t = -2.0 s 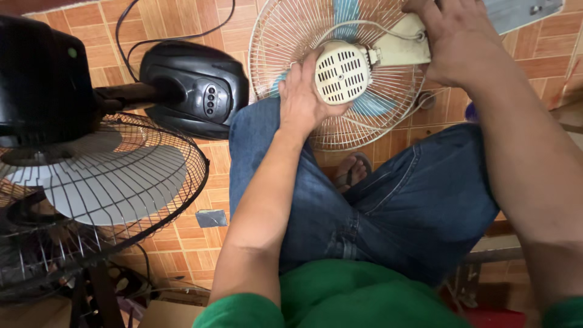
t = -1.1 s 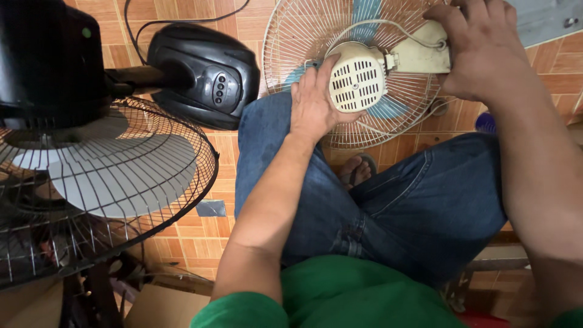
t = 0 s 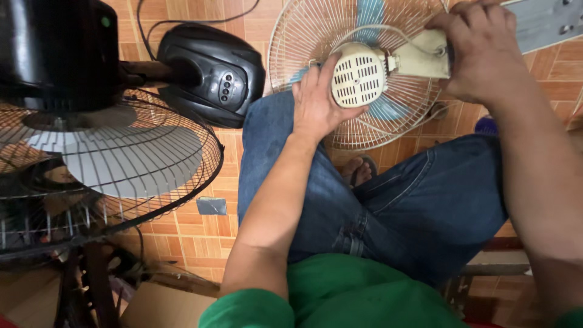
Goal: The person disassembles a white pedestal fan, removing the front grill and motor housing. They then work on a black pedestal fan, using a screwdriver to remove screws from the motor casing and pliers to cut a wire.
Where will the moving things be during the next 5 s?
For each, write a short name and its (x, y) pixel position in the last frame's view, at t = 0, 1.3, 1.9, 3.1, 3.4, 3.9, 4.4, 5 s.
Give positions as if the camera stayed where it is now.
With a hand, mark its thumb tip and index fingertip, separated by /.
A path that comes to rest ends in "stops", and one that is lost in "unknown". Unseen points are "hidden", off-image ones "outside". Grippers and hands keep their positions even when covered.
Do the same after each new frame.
right hand: (443, 80)/(434, 29) (450, 77)/(438, 33) (444, 73)/(440, 31) (447, 64)/(443, 22) (450, 61)/(443, 18) stops

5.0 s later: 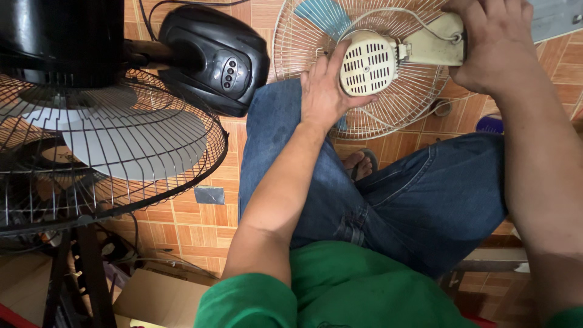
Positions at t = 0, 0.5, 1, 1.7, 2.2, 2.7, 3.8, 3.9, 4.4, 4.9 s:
white fan with blue blades: (369, 65) (372, 65) (370, 66) (376, 66) (376, 63) (376, 62) (375, 63) (377, 64) (384, 59) (383, 57)
left hand: (376, 106)/(344, 40) (377, 107)/(345, 40) (361, 113)/(317, 56) (366, 74)/(359, 61) (370, 63)/(363, 52) (378, 73)/(372, 56) (380, 100)/(354, 40) (383, 96)/(355, 38) (386, 98)/(364, 39) (382, 100)/(360, 38)
right hand: (456, 60)/(454, 20) (456, 60)/(457, 21) (459, 60)/(458, 24) (461, 64)/(457, 21) (453, 67)/(457, 15) (462, 63)/(457, 15) (458, 73)/outside (483, 69)/outside (464, 165)/(466, 166) (422, 164)/(425, 163)

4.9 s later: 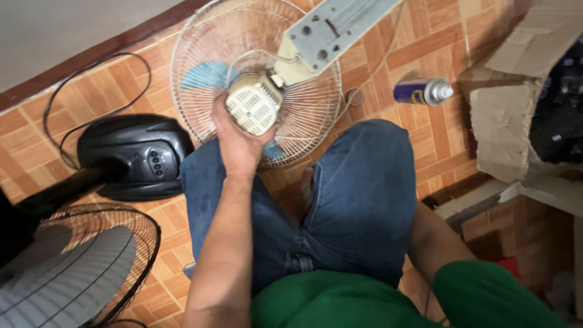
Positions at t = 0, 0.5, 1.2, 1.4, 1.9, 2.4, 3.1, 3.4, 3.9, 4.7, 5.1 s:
white fan with blue blades: (256, 98) (258, 98) (267, 99) (266, 98) (266, 96) (268, 94) (266, 93) (266, 91) (267, 90) stops
red-handled screwdriver: hidden hidden (400, 68) (282, 110) (259, 115) (251, 145) (243, 127) (241, 132) (245, 131) (249, 134) (242, 143)
left hand: (277, 130)/(225, 93) (281, 126)/(230, 88) (290, 120)/(237, 91) (289, 119)/(236, 88) (288, 118)/(238, 83) (288, 116)/(239, 80) (291, 115)/(239, 79) (291, 115)/(241, 76) (291, 114)/(241, 75) stops
right hand: (362, 153)/(364, 151) (369, 157)/(369, 153) (430, 69)/(438, 48) (324, 102)/(310, 92) (286, 111)/(271, 104) (287, 162)/(258, 169) (252, 129)/(227, 114) (255, 136)/(221, 110) (256, 133)/(238, 108) (253, 141)/(249, 122) (254, 156)/(252, 142)

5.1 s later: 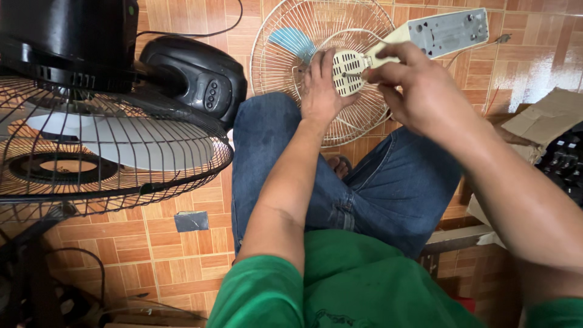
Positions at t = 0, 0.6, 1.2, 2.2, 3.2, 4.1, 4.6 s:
white fan with blue blades: (346, 70) (347, 70) (347, 69) (348, 70) (349, 71) (360, 71) (357, 69)
red-handled screwdriver: (366, 75) (364, 76) (368, 80) (368, 82) (387, 69) (384, 147) (418, 148)
left hand: (356, 101)/(331, 47) (356, 101)/(332, 47) (357, 99)/(333, 46) (358, 99)/(332, 47) (356, 100)/(340, 51) (366, 97)/(350, 46) (370, 94)/(351, 41)
right hand: (373, 89)/(373, 77) (369, 78)/(386, 62) (367, 87)/(381, 55) (387, 100)/(370, 81) (379, 74)/(387, 75) (375, 166)/(384, 161) (369, 102)/(384, 58)

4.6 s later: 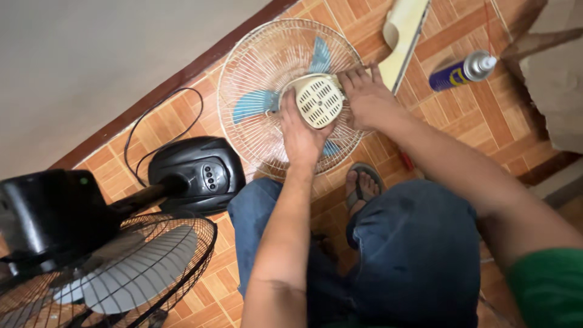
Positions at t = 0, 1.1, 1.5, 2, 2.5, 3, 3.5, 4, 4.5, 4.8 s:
white fan with blue blades: (315, 99) (345, 124) (177, 170) outside outside (28, 232) (27, 219) outside stops
left hand: (336, 120)/(290, 87) (365, 232)/(306, 161) outside unknown
right hand: (348, 117)/(341, 70) (397, 167)/(379, 116) (202, 277)/(172, 227) outside outside (3, 291)/(0, 277) outside/(2, 254) outside outside outside

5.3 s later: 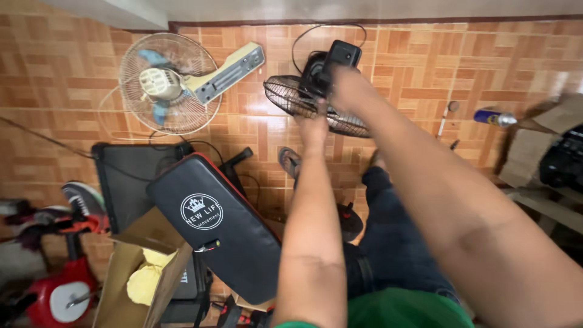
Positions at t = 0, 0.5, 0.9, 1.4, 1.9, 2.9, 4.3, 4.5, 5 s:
black pedestal fan: (322, 87) (344, 75) (412, 83) (452, 74) (442, 88) (451, 108) (426, 113) stops
left hand: (324, 98)/(294, 108) (330, 87)/(286, 100) (413, 89)/(363, 100) (458, 87)/(405, 97) (422, 155)/(416, 147) (491, 114)/(492, 105) (485, 134)/(482, 132) (484, 134)/(479, 131) (469, 148)/(473, 139)
right hand: (331, 96)/(333, 75) (348, 133)/(359, 93) (418, 137)/(430, 99) (476, 119)/(491, 80) (446, 160)/(452, 157) (506, 124)/(527, 112) (512, 128)/(507, 136) (517, 135)/(507, 133) (516, 133)/(503, 128)

